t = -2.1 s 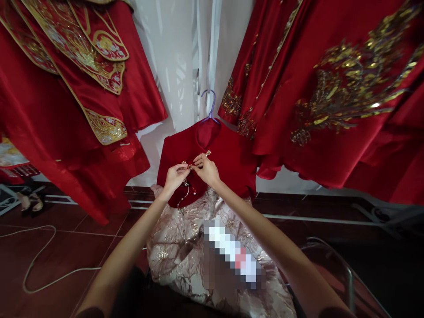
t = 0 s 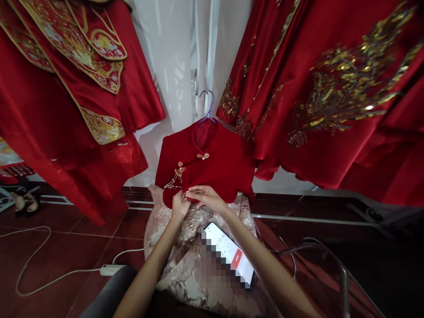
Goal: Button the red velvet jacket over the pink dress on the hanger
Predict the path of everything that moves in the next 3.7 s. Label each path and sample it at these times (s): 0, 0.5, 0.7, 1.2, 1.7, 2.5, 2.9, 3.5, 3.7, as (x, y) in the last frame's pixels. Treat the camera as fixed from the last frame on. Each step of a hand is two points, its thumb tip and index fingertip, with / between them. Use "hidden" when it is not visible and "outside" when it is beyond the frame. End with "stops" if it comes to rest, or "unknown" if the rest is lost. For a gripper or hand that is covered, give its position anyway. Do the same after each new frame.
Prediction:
left hand: (192, 196)/(191, 194) (193, 194)/(191, 189) (193, 195)/(192, 190) (192, 197)/(191, 192) (193, 195)/(188, 190) (193, 189)/(190, 187) (187, 170)/(190, 169) (207, 161)/(207, 158) (210, 159)/(210, 157)
right hand: (189, 196)/(188, 192) (195, 190)/(195, 187) (196, 191)/(195, 188) (200, 192)/(198, 188) (201, 194)/(202, 190) (201, 196)/(201, 194) (209, 199)/(205, 195) (216, 204)/(211, 201) (222, 204)/(216, 200)

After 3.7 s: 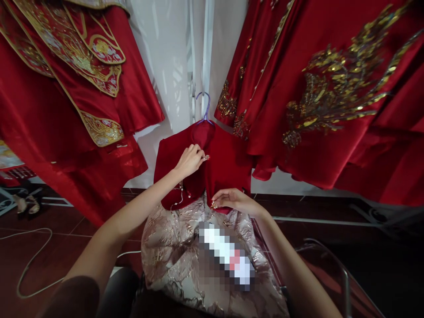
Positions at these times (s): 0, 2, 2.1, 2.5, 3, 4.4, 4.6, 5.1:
red velvet jacket: (205, 171) (168, 175) (169, 177) (164, 192) stops
pink brocade dress: (194, 241) (194, 241) (199, 223) (200, 221) (199, 223) (198, 227) stops
left hand: (207, 160)/(206, 158) (166, 158)/(168, 159) (167, 164)/(167, 164) (177, 147)/(177, 144) (164, 147)/(165, 154) (207, 175)/(205, 180) (208, 176)/(205, 180) (214, 163)/(214, 166)
right hand: (217, 205)/(212, 201) (246, 138)/(255, 140) (247, 137)/(254, 140) (249, 134)/(250, 137) (258, 145)/(257, 146) (266, 150)/(266, 151) (267, 147)/(266, 147) (241, 134)/(240, 136)

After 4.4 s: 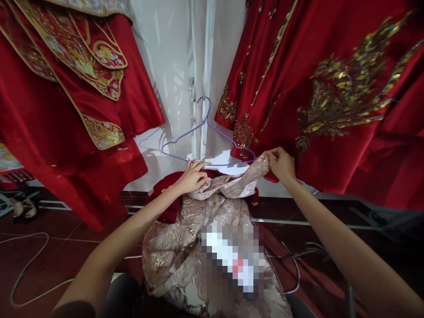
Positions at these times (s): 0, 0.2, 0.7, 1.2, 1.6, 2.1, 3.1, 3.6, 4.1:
red velvet jacket: (167, 194) (167, 194) (167, 194) (167, 194) (167, 194) (166, 199) (171, 172) (179, 175) (187, 168)
pink brocade dress: (200, 231) (200, 232) (201, 231) (201, 228) (201, 227) (201, 227) (202, 229) (194, 249) (194, 249)
left hand: (209, 179)/(207, 183) (210, 179)/(206, 184) (217, 167)/(216, 170) (163, 159)/(163, 161) (168, 147)/(170, 148) (172, 187)/(166, 169) (182, 117)/(180, 120) (191, 142)/(186, 140) (189, 147)/(182, 146)
right hand: (267, 153)/(267, 154) (268, 151)/(267, 151) (242, 138)/(241, 140) (245, 134)/(247, 141) (244, 135)/(248, 142) (244, 136)/(247, 143) (235, 145)/(238, 154) (228, 137)/(235, 141) (212, 146)/(218, 146)

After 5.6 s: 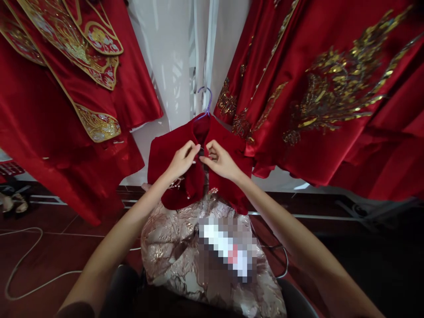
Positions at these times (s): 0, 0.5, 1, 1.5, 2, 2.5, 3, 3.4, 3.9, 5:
left hand: (197, 147)/(193, 154) (198, 162)/(196, 161) (202, 165)/(201, 163) (204, 161)/(204, 163) (203, 167)/(197, 161) (202, 163)/(199, 161) (203, 160)/(201, 156) (201, 160)/(200, 156) (201, 161)/(201, 157) (194, 169)/(198, 172)
right hand: (203, 159)/(208, 153) (204, 160)/(202, 155) (205, 159)/(201, 153) (206, 159)/(203, 147) (206, 159)/(202, 151) (206, 159)/(202, 153) (206, 159)/(204, 151) (205, 157)/(203, 152) (204, 159)/(204, 152) (200, 181)/(209, 167)

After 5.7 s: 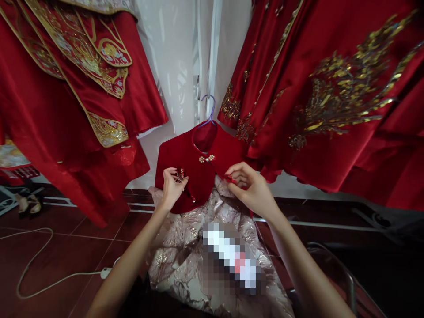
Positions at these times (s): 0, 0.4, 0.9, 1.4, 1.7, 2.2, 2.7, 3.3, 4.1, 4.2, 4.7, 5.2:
red velvet jacket: (205, 173) (207, 173) (206, 174) (207, 173) (207, 174) (208, 173) (207, 172) (207, 171) (205, 171) (204, 167) (201, 165) (209, 168)
left hand: (187, 178)/(177, 170) (184, 177)/(182, 173) (185, 176)/(184, 173) (183, 178)/(182, 174) (198, 200)/(191, 195) (196, 199)/(194, 197) (193, 197)/(193, 195) (193, 201)/(192, 195) (193, 197)/(193, 194) (194, 193)/(193, 191) (192, 183)/(191, 184) (201, 193)/(199, 191)
right hand: (226, 183)/(225, 175) (189, 177)/(188, 174) (189, 174)/(186, 171) (191, 175)/(191, 172) (211, 193)/(208, 191) (211, 194)/(211, 192) (196, 203)/(197, 200) (196, 197)/(194, 195) (198, 192)/(197, 191) (199, 188)/(197, 188) (200, 179)/(198, 182) (205, 189)/(202, 187)

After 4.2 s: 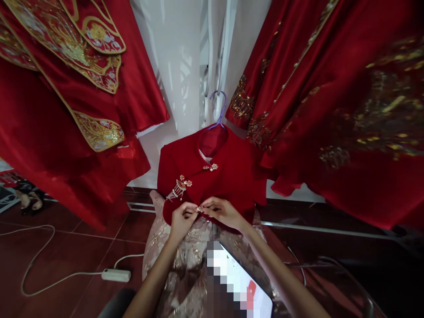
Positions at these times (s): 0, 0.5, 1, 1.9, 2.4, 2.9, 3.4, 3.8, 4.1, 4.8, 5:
red velvet jacket: (211, 182) (207, 177) (216, 184) (216, 185) (218, 187) (218, 189) (218, 188) (222, 190) (223, 190) (221, 187) (221, 185)
left hand: (198, 214)/(198, 211) (196, 199)/(196, 200) (207, 215)/(205, 210) (207, 216)/(204, 213) (210, 218)/(206, 216) (192, 191)/(193, 190) (197, 190)/(195, 192) (219, 179)/(218, 173) (224, 176)/(220, 174) (202, 168)/(205, 157) (193, 164)/(188, 146)
right hand: (206, 212)/(203, 209) (206, 197)/(203, 199) (212, 211)/(208, 206) (216, 219)/(207, 210) (215, 220)/(211, 214) (226, 221)/(221, 216) (226, 223)/(220, 219) (245, 236)/(238, 232) (249, 234)/(243, 232) (213, 156)/(217, 150) (221, 162)/(240, 155)

